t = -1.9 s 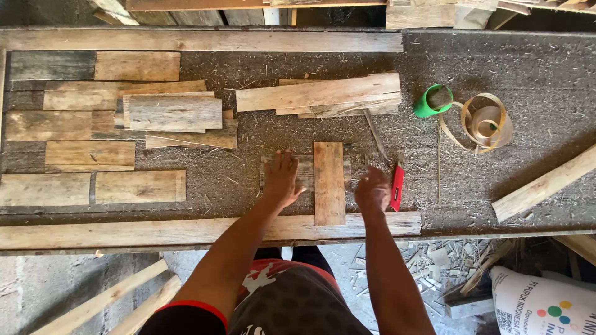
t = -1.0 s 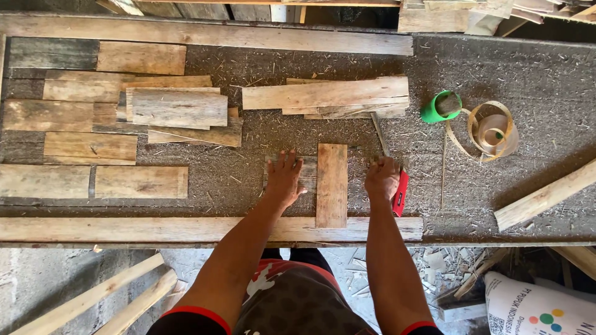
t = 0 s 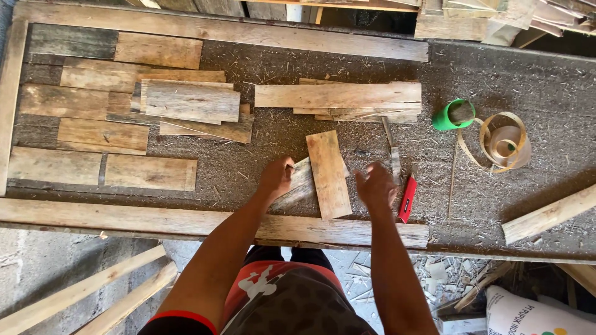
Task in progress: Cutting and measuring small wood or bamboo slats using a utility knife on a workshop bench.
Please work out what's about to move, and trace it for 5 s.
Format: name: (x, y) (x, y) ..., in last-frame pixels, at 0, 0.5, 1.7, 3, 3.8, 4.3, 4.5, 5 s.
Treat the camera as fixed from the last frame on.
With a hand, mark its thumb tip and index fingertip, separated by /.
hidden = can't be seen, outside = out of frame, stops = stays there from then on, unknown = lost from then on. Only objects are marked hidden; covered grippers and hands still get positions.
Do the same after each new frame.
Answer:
tan rectangular wood slat: (329, 175) (340, 159) (317, 162) stops
grey weathered wood slat: (301, 183) (306, 166) hidden hidden hidden hidden hidden hidden
left hand: (292, 169)/(292, 167) (292, 162)/(293, 162) (299, 170)/(298, 174) (299, 170)/(299, 169) (298, 170)/(297, 172) (302, 166)/(301, 149) (298, 157)/(306, 149) (300, 155)/(319, 134)
right hand: (353, 174)/(373, 170) (352, 184)/(354, 183) (327, 182)/(330, 185) (326, 182)/(330, 185) (325, 183)/(330, 183) (322, 204)/(320, 193) stops

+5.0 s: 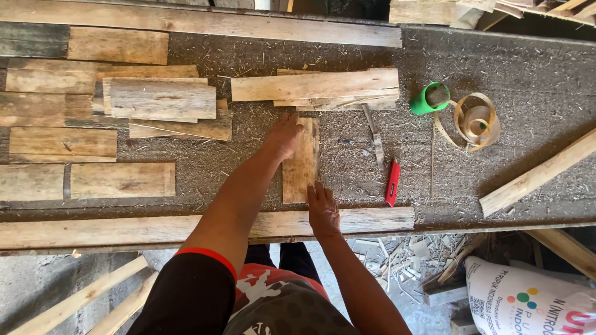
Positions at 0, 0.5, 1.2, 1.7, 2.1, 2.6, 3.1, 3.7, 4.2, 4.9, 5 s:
red utility knife: (393, 181) (393, 181) (393, 181) (398, 170) (347, 153) (317, 137) (316, 137) (315, 135) (314, 138) (315, 146) (316, 146)
left hand: (283, 152)/(301, 128) (284, 149)/(301, 130) (302, 185)/(295, 146) (302, 186)/(305, 139) (301, 185)/(305, 141) (300, 173)/(304, 140) (303, 186)/(303, 140) (300, 179)/(304, 140) (300, 177)/(302, 141) (301, 162)/(302, 142) (301, 165)/(302, 142)
right hand: (314, 201)/(311, 185) (317, 201)/(311, 185) (315, 196)/(319, 183) (391, 178)/(405, 172) (345, 160)/(348, 148) (320, 140)/(317, 132) (320, 140)/(318, 131) (315, 145)/(320, 132) (319, 150)/(319, 137) (321, 159)/(319, 141) (322, 160)/(319, 143)

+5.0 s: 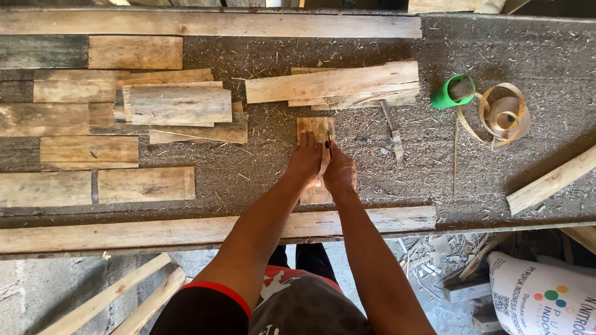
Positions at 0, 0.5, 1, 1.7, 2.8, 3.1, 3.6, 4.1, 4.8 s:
red utility knife: (329, 146) (329, 158) (329, 174) (329, 192) (332, 220) (334, 224) (356, 170) (379, 160) (385, 168)
narrow dark wood sliver: hidden hidden hidden hidden hidden (341, 168) (341, 168) (341, 168) (336, 152)
left hand: (314, 166)/(315, 142) (313, 181)/(316, 142) (314, 185)/(316, 142) (309, 169)/(331, 150) (312, 186)/(331, 149) (313, 184)/(331, 149) (310, 178)/(317, 143) (312, 177)/(305, 153) (322, 184)/(297, 155)
right hand: (335, 161)/(332, 143) (338, 171)/(332, 155) (334, 184)/(332, 170) (335, 206)/(333, 187) (336, 237)/(337, 218) (342, 240)/(336, 219) (348, 183)/(366, 160) (371, 169)/(387, 155) (339, 176)/(344, 171)

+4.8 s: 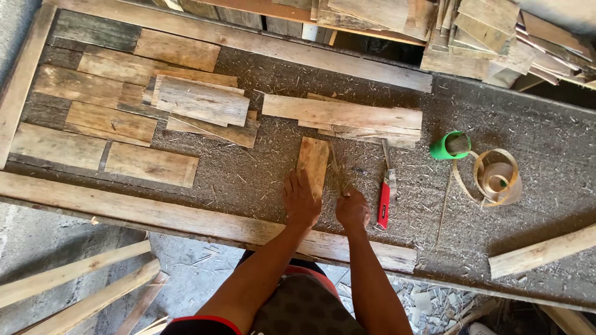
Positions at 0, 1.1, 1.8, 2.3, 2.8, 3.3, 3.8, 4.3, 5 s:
red utility knife: (384, 202) (384, 202) (384, 202) (376, 193) (356, 193) stops
thin grey wood strip: (386, 157) (386, 157) (386, 157) (386, 157) (386, 157) (391, 155) (367, 157) (390, 169) (395, 174)
narrow dark wood sliver: (335, 169) (278, 60) hidden hidden hidden hidden hidden hidden hidden
left hand: (319, 201)/(301, 169) (291, 81)/(293, 86) (265, 52)/(258, 55) (323, 184)/(300, 156) (319, 200)/(301, 166) stops
right hand: (337, 199)/(343, 195) (338, 204)/(347, 197) (347, 206)/(347, 205) (369, 205)/(381, 205) (387, 177)/(407, 164) (394, 173)/(396, 173) (365, 168)/(368, 169) (387, 181)/(390, 183) (390, 187)/(390, 192)

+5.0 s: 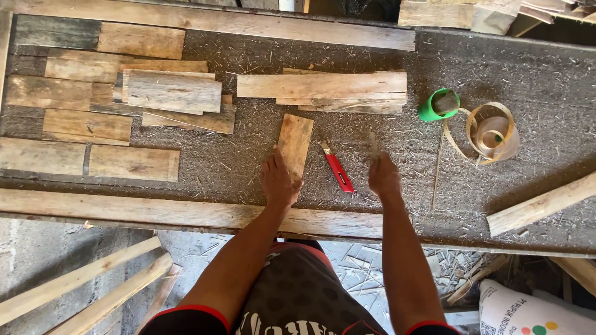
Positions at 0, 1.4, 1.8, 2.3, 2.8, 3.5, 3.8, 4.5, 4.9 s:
tan rectangular wood slat: (293, 152) (293, 152) (293, 152) (303, 157) (301, 157) (330, 160) (351, 156) (375, 159) (378, 165)
grey weathered wood slat: hidden hidden hidden (278, 143) (274, 147) (195, 116) (170, 101) (176, 107) (176, 107)
red utility knife: (338, 171) (338, 171) (337, 169) (381, 148) stops
left hand: (301, 182)/(273, 146) (292, 176)/(258, 150) (285, 173)/(262, 153) (293, 165)/(293, 161) (264, 172)/(258, 164) (213, 134)/(212, 136) (189, 120)/(191, 121) (262, 89)/(268, 71) (258, 92)/(268, 65)
right hand: (372, 161)/(373, 166) (383, 196)/(396, 191) (338, 183)/(346, 167) (309, 177)/(310, 168) (309, 167)/(307, 166) (337, 171)/(337, 169) (354, 170)/(356, 161) (373, 178)/(375, 176) (374, 183)/(375, 181)

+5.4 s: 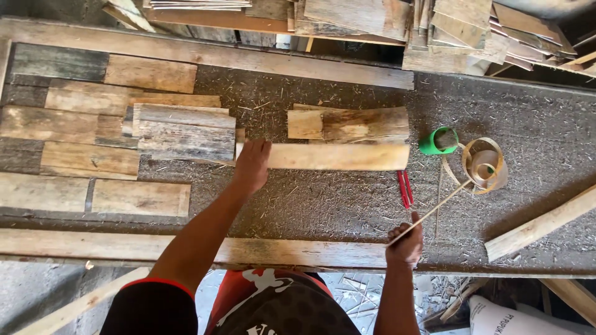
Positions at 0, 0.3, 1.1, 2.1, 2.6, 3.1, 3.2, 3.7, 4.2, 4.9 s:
tan rectangular wood slat: (429, 213) (418, 202) (285, 188) stops
red utility knife: (405, 187) (405, 187) (405, 187) (405, 187) (405, 187) (405, 187) (405, 187) (405, 187) (405, 187) (404, 162)
long pale wood slat: (322, 156) (319, 192) (334, 193) stops
left hand: (261, 164)/(268, 142) (258, 193)/(267, 174) (235, 193)/(231, 178) (250, 189)/(233, 172) (252, 191)/(233, 175) (244, 188)/(232, 177) (246, 190)/(232, 178) (279, 190)/(285, 187) (313, 209)/(318, 196) (315, 209)/(321, 188)
right hand: (416, 222)/(412, 210) (408, 219)/(416, 206) (302, 210)/(300, 175) (327, 209)/(335, 192) (325, 208)/(330, 195) (325, 208)/(328, 195) (325, 209)/(328, 195) (326, 211)/(328, 195) (354, 190)/(365, 181) (397, 160)/(403, 164)

